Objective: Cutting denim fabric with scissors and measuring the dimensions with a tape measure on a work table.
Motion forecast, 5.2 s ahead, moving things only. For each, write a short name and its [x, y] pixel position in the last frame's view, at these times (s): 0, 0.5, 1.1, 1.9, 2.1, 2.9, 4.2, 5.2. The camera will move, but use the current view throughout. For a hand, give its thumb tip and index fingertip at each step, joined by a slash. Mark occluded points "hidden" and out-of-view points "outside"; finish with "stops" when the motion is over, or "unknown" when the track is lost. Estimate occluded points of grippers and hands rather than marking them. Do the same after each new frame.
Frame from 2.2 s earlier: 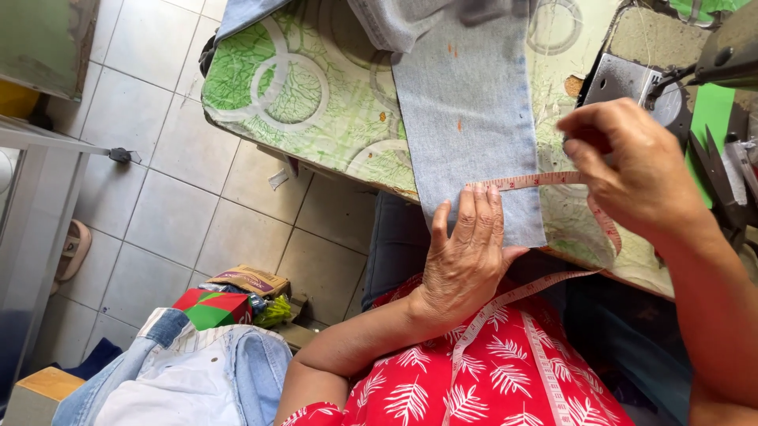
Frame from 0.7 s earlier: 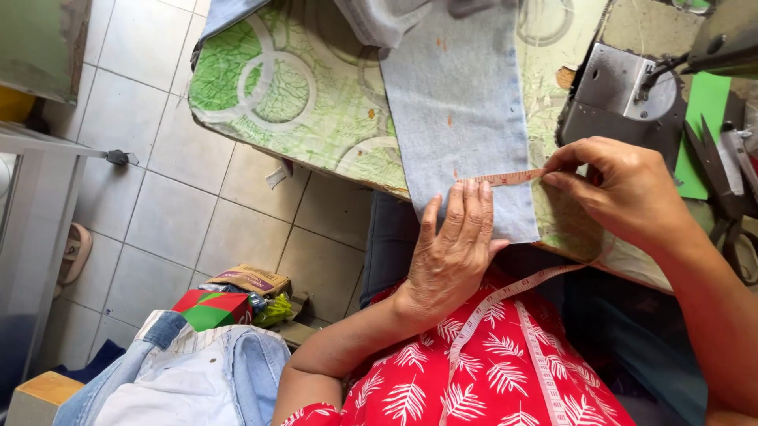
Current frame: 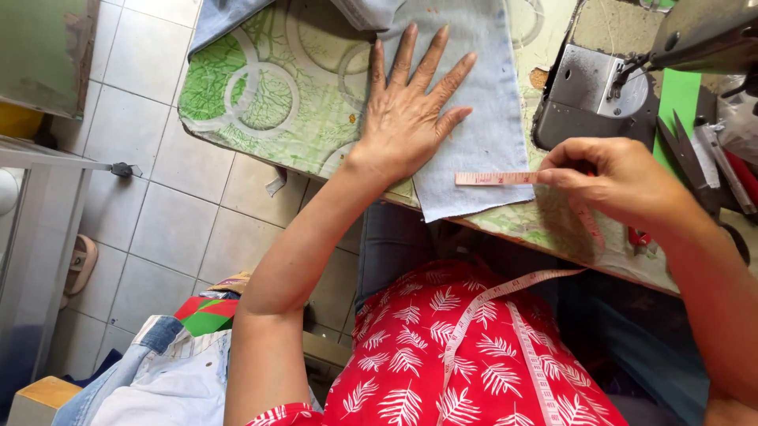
light blue denim jeans: [462, 83] [443, 76] [443, 76] [443, 76] [443, 76] [443, 76] [443, 76] [458, 68]
pink tape measure: [519, 179] [518, 188] [528, 196] [523, 197] [531, 195] [532, 281] [559, 197] [559, 197]
large black scissors: [701, 189] [701, 189] [701, 189] [701, 189] [701, 189] [701, 189] [701, 189] [705, 294]
orange tailor's chalk: hidden [577, 181] hidden hidden hidden hidden hidden outside
left hand: [469, 109]/[472, 51] [429, 167]/[452, 142] [477, 244]/[496, 214] [476, 245]/[488, 211] [473, 247]/[485, 210] [468, 249]/[482, 215] [470, 185]/[481, 150] [489, 200]/[466, 118]
right hand: [540, 177]/[544, 184] [545, 184]/[546, 195] [559, 193]/[555, 200] [553, 186]/[559, 188] [560, 163]/[547, 145] [472, 199]/[475, 192] unknown

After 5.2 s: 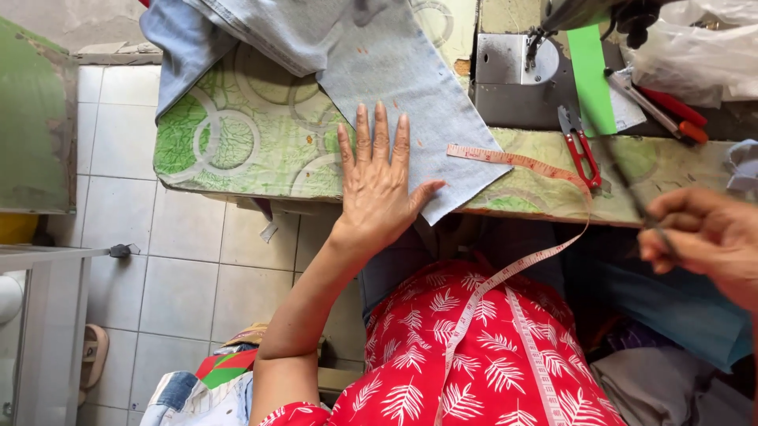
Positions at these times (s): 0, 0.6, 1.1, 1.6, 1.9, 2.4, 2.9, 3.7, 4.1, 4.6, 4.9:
light blue denim jeans: [385, 73] [377, 82] [377, 82] [372, 83] [371, 83] [373, 80] [369, 80] [366, 75] [382, 82] [376, 74] [372, 71]
pink tape measure: [521, 161] [494, 255] [494, 302] stops
large black scissors: [640, 207] [579, 243] [503, 265] [452, 219] [445, 209] [446, 207] [420, 184] [414, 172] [404, 164] [415, 162] [383, 131]
left hand: [446, 180]/[406, 114] [519, 318]/[536, 305] [422, 219]/[425, 210] [422, 202]/[426, 201] [424, 202]/[426, 199] [425, 199]/[428, 201] [424, 201]/[427, 202] [425, 207]/[431, 204] [413, 155]/[365, 94] [406, 152]/[360, 91] [405, 153]/[365, 92]
right hand: [653, 237]/[654, 215] [604, 296]/[603, 275] [578, 319]/[570, 330] [527, 285]/[536, 298] [516, 281]/[528, 294] [514, 291]/[529, 302] [497, 269]/[514, 278] [485, 257]/[494, 260] [482, 244]/[499, 258] [472, 241]/[466, 238] [463, 212]/[487, 228]

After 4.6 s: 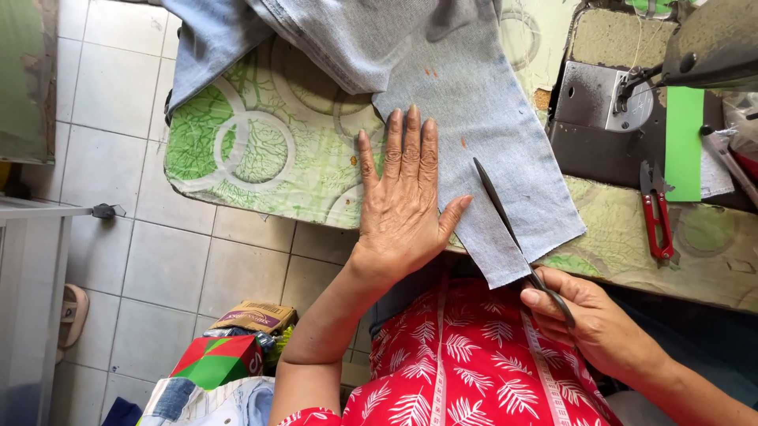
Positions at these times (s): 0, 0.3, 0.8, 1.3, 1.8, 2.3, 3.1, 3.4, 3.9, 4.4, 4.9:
light blue denim jeans: [444, 95] [441, 91] [439, 86] [439, 85] [436, 83] [433, 73] [424, 57] [424, 53] stops
large black scissors: [525, 258] [518, 240] [512, 230] [502, 215] [493, 196] [489, 183] [472, 155] [471, 158] [469, 152] [464, 139] [462, 137]
left hand: [471, 197]/[431, 122] [470, 198]/[437, 123] [471, 198]/[433, 122] [471, 197]/[431, 121] [470, 198]/[430, 122] [448, 157]/[408, 81] [445, 158]/[405, 84] [446, 158]/[407, 84] [447, 159]/[407, 85] [446, 160]/[409, 85] [447, 164]/[416, 93]
right hand: [525, 300]/[517, 294] [527, 275]/[552, 297] [518, 267]/[541, 282] [505, 250]/[527, 262] [497, 230]/[520, 240] [498, 214]/[529, 224] [472, 183]/[503, 193] [471, 186]/[502, 196] [467, 183]/[499, 189] [459, 163]/[497, 171] [454, 160]/[494, 168]

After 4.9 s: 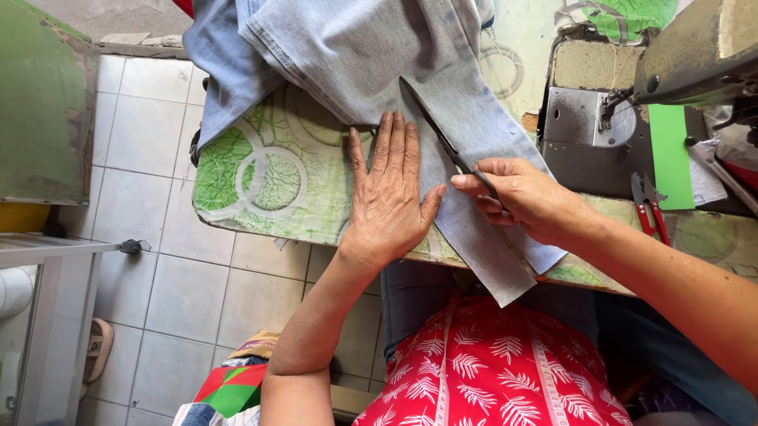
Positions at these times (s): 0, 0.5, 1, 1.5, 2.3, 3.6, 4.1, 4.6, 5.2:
light blue denim jeans: [417, 85] [414, 97] [387, 132] [400, 95] [390, 133] [390, 99] [394, 109] [407, 129] [411, 124]
large black scissors: [457, 160] [512, 235] [672, 223] [660, 196] outside stops
left hand: [446, 185]/[414, 124] [438, 202]/[411, 139] [382, 157]/[364, 132] [454, 123]/[442, 56] [388, 270]/[400, 268] [399, 169]/[388, 158] [405, 172]/[401, 162] [403, 193]/[382, 184] [425, 188]/[408, 154]
right hand: [452, 181]/[489, 186] [489, 213]/[512, 233] [674, 232]/[686, 214] [684, 227]/[682, 202] [484, 243]/[485, 243] [434, 134]/[433, 130] [454, 98]/[459, 98] [483, 249]/[471, 258] [464, 181]/[467, 172]

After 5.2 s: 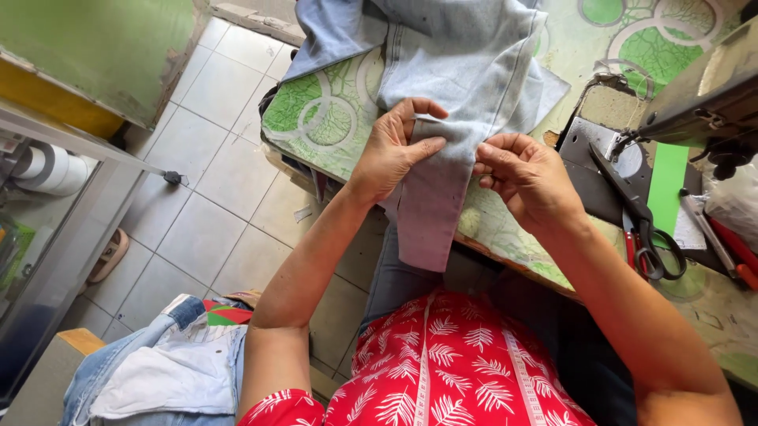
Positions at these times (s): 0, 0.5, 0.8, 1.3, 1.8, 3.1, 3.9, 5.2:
light blue denim jeans: [452, 89] [455, 77] [454, 69] [453, 55] [448, 49] [461, 60] stops
large black scissors: [638, 213] [638, 213] [638, 213] [638, 213] [638, 213] [638, 213] [641, 210] [571, 204]
left hand: [448, 141]/[444, 109] [455, 140]/[457, 91] [451, 122]/[453, 84] [455, 104]/[456, 81] [461, 87]/[459, 78] [493, 158]/[497, 118] [480, 149]/[481, 132] [475, 151]/[482, 136]
right hand: [480, 149]/[485, 146] [486, 139]/[503, 125] [487, 130]/[502, 106] [500, 108]/[499, 105] [510, 104]/[514, 101] [548, 188]/[558, 159] [656, 271]/[671, 243] [621, 273]/[613, 297]

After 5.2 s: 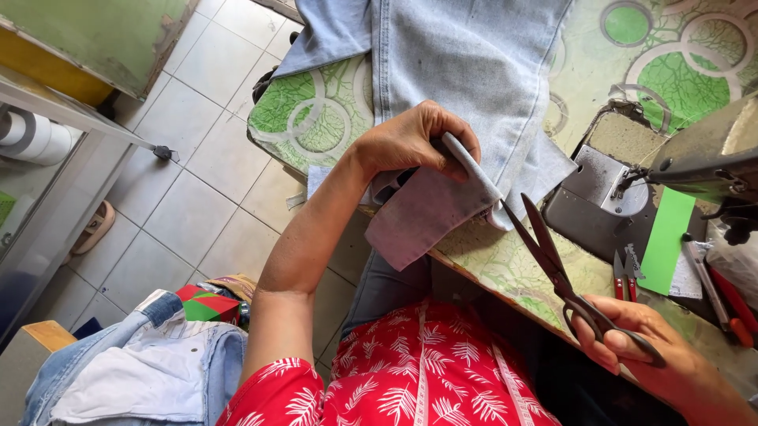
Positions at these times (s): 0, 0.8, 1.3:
light blue denim jeans: [462, 83] [451, 82] [443, 83]
large black scissors: [563, 288] [531, 256] [512, 251]
left hand: [468, 182]/[477, 168] [470, 191]/[493, 183] [470, 203]/[491, 183]
right hand: [609, 337]/[597, 352] [579, 297]/[570, 310] [573, 291]/[564, 306]

